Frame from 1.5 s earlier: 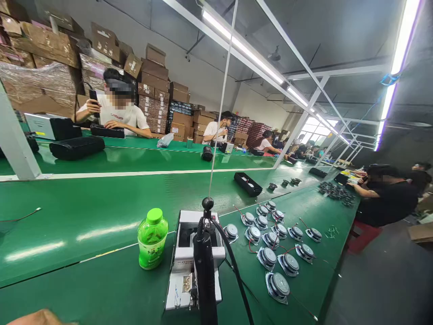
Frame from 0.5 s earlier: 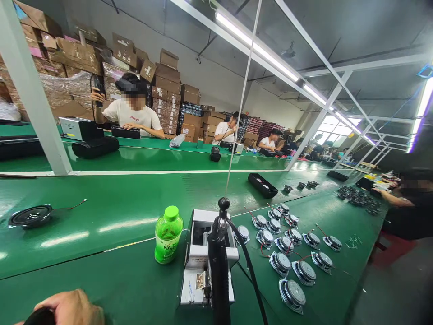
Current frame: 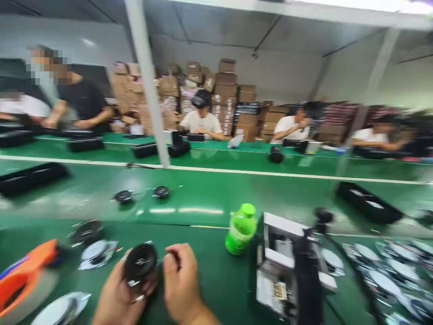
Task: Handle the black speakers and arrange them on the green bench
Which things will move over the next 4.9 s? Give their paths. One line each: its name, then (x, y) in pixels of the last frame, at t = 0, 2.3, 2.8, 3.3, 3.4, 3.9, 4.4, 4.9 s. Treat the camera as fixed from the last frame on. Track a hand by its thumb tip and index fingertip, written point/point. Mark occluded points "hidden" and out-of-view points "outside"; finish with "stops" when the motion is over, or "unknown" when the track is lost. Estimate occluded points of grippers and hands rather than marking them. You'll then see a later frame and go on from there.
black round speaker with red wire: (141, 264) (156, 272) (153, 261) (152, 260) (153, 258) (153, 259) (154, 259) (147, 254)
left hand: (131, 252)/(139, 263) (138, 257)/(154, 262) (148, 259)/(154, 238) (161, 259)/(155, 245) (161, 259)/(155, 245) (160, 267)/(156, 240) (159, 267)/(154, 240) (147, 255)/(145, 238)

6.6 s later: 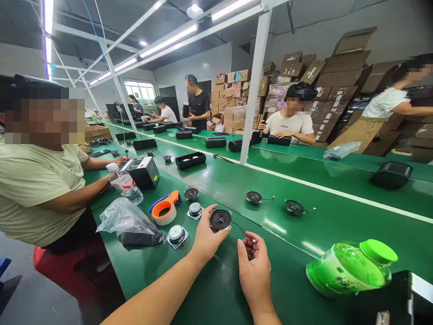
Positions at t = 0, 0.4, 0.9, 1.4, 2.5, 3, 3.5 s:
black round speaker with red wire: (220, 219) (225, 225) (222, 228) (168, 248) (148, 254) stops
black round speaker with red wire: (254, 197) (254, 197) (254, 197) (254, 197) (254, 197) (254, 197) (247, 205)
left hand: (230, 227)/(217, 207) (233, 235)/(223, 209) (233, 233)/(227, 217) (178, 250)/(171, 226) (143, 268)/(145, 242) (290, 220)/(286, 191) (253, 214)/(251, 198)

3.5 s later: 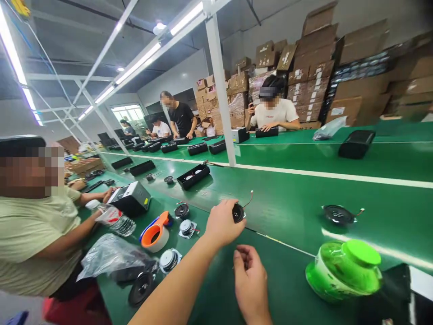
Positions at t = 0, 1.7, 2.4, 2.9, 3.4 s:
black round speaker with red wire: (237, 213) hidden (195, 253) stops
black round speaker with red wire: (338, 215) (286, 186) (231, 258) (225, 262) (220, 262)
left hand: (242, 222)/(237, 205) (289, 198)/(282, 175) (240, 276)/(232, 239) (228, 252)/(234, 249) (229, 268)/(232, 257)
right hand: (235, 250)/(234, 250) (236, 243)/(232, 249) (243, 257)/(245, 250) (236, 258)/(237, 257) (235, 261)/(237, 263)

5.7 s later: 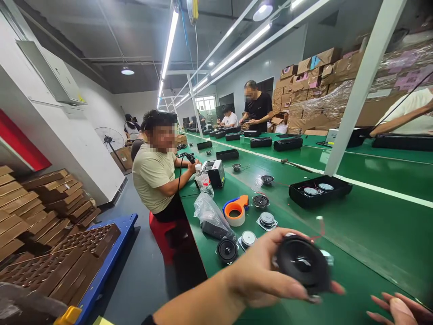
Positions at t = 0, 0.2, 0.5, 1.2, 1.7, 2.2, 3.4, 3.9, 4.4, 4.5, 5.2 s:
black round speaker with red wire: (302, 265) (204, 241) (225, 290) (266, 277) (264, 273) stops
black round speaker with red wire: (267, 180) (267, 180) (267, 180) (267, 180) (267, 180) (267, 180) hidden hidden (246, 186) (248, 184) (276, 188)
left hand: (312, 303)/(308, 242) (199, 250)/(210, 224) (229, 321)/(225, 263) (266, 290)/(267, 262) outside outside unknown

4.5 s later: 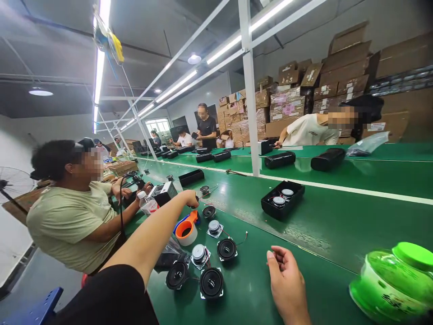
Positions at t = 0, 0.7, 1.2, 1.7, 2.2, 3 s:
black round speaker with red wire: (196, 200) (216, 197) (226, 222) stops
black round speaker with red wire: (204, 190) (204, 190) (204, 190) (213, 191) (234, 190) (273, 261)
left hand: (198, 204)/(196, 201) (218, 203)/(217, 197) (225, 210)/(225, 203) (216, 195)/(213, 191) (244, 202)/(237, 188) (217, 228)/(216, 219)
right hand: (267, 249)/(270, 249) (265, 248)/(268, 250) (267, 250)/(269, 251) (264, 252)/(266, 254) (279, 250)/(276, 244) (290, 250)/(273, 251)

